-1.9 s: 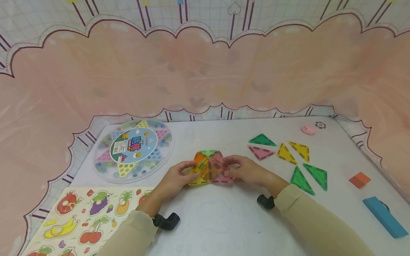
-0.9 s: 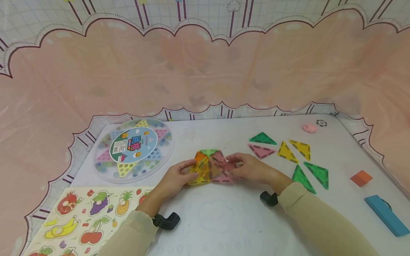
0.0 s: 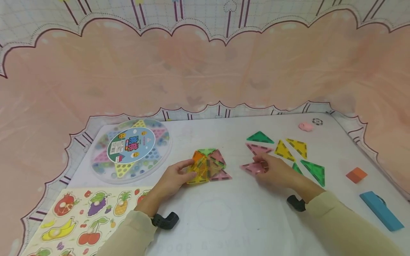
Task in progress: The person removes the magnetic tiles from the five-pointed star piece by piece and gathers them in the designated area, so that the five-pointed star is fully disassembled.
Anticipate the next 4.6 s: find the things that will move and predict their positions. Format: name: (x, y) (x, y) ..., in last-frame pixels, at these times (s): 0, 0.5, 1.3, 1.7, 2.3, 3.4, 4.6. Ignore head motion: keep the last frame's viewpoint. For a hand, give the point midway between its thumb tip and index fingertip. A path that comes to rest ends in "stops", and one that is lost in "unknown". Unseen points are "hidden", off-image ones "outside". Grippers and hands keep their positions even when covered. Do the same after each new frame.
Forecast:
pink right-triangle magnetic tile: (254, 169) (265, 170) (267, 168) stops
pink right-triangle magnetic tile: (221, 176) (221, 176) (221, 176) (221, 176) (219, 177) (256, 185) (259, 182)
right hand: (249, 167) (261, 167) (240, 165) (218, 177) (213, 177) (257, 186) (253, 180)

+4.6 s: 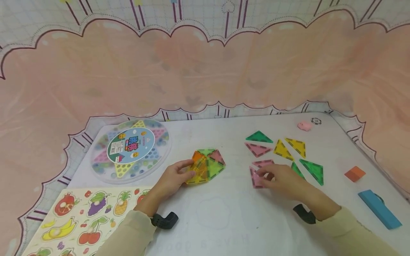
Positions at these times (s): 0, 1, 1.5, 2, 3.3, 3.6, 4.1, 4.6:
yellow right-triangle magnetic tile: (201, 167) (203, 174) (208, 178) (210, 178) (215, 178) (217, 178) (228, 179) (241, 162)
yellow right-triangle magnetic tile: (197, 178) (201, 186) (211, 190) (209, 190) (212, 186) stops
small pink triangle magnetic tile: (215, 156) (214, 157) (203, 159) (204, 159) hidden hidden (205, 158) hidden
lime green triangle magnetic tile: (206, 151) (203, 155) (194, 164) (193, 165) stops
orange triangle magnetic tile: (197, 156) (195, 164) (196, 174) (194, 180) (197, 183) stops
left hand: (191, 167) (190, 174) (193, 179) (194, 164) (204, 164) stops
right hand: (252, 180) (212, 185) (210, 178) (210, 182) (215, 178) (216, 180) (227, 182) (239, 165)

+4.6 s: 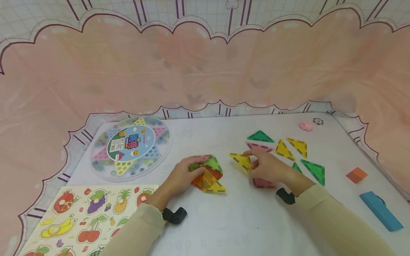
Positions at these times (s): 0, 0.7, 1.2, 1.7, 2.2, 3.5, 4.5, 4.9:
yellow right-triangle magnetic tile: (242, 161) (236, 152) (236, 152) (235, 148) stops
yellow right-triangle magnetic tile: (213, 185) (213, 185) (213, 185) (213, 185) (213, 185) (236, 167) (229, 160) (229, 160)
red triangle magnetic tile: (215, 175) (215, 175) (215, 175) (215, 175) (215, 175) (211, 178) (209, 182) (209, 185)
orange triangle magnetic tile: (198, 182) (198, 182) (198, 182) (198, 182) (198, 182) (199, 183) (197, 187) (196, 191)
left hand: (203, 164) (203, 165) (203, 165) (203, 165) (203, 163) (202, 166) (201, 170) (201, 172)
right hand: (241, 164) (235, 153) (235, 151) (233, 149) (217, 182) (236, 171) (229, 161) (230, 159)

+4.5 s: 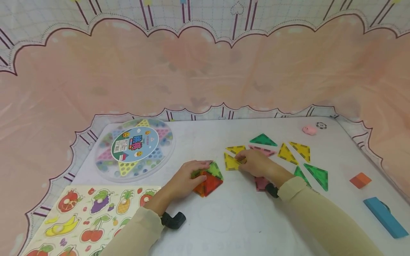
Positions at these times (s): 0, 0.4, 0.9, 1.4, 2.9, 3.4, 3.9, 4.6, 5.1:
small pink triangle magnetic tile: hidden hidden hidden (211, 173) (210, 177) (207, 177) (209, 178) (216, 180) (219, 182)
lime green triangle magnetic tile: (196, 174) (196, 177) (196, 178) (198, 182) (196, 185) (196, 183) (196, 183) (197, 185) (199, 185)
lime green triangle magnetic tile: (215, 170) (215, 173) (216, 175) (218, 180) (216, 188) (216, 187) (215, 185) (221, 197) (221, 199)
red triangle magnetic tile: (212, 183) (212, 187) (213, 189) (214, 195) (210, 203) (209, 203) (209, 203) (209, 206) (209, 207)
orange triangle magnetic tile: (200, 189) (199, 192) (200, 194) (202, 199) (198, 205) stops
left hand: (204, 172) (204, 174) (205, 175) (208, 181) (203, 185) (201, 182) unknown
right hand: (232, 163) (232, 162) (235, 168) (234, 177) (214, 186) (212, 185) (208, 183) (210, 180) (214, 184)

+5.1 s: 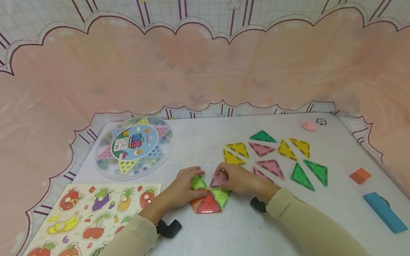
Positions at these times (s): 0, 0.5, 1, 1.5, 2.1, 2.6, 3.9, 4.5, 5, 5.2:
small pink triangle magnetic tile: (218, 179) (220, 162) (214, 152) (210, 152) stops
lime green triangle magnetic tile: (199, 183) (197, 182) (197, 183) (196, 183) (197, 182) (196, 183) (193, 187) (184, 175) (196, 166) (197, 165)
left hand: (202, 183) (200, 181) (199, 181) (198, 181) (196, 180) (195, 182) (188, 186) (182, 175) (193, 168) (194, 167)
right hand: (213, 182) (216, 160) (210, 148) (208, 143) (216, 178) (212, 196) stops

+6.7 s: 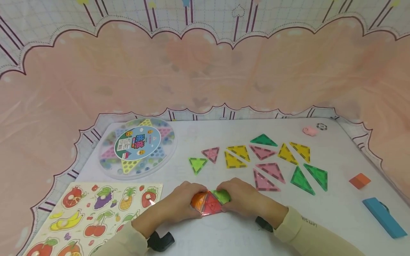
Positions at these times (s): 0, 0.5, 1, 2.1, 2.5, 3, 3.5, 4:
lime green triangle magnetic tile: (222, 196) (222, 196) (225, 197) (232, 187) (232, 179) (235, 177) stops
right hand: (214, 200) (215, 201) (220, 201) (227, 190) (227, 182) (229, 180) (219, 190) (207, 199)

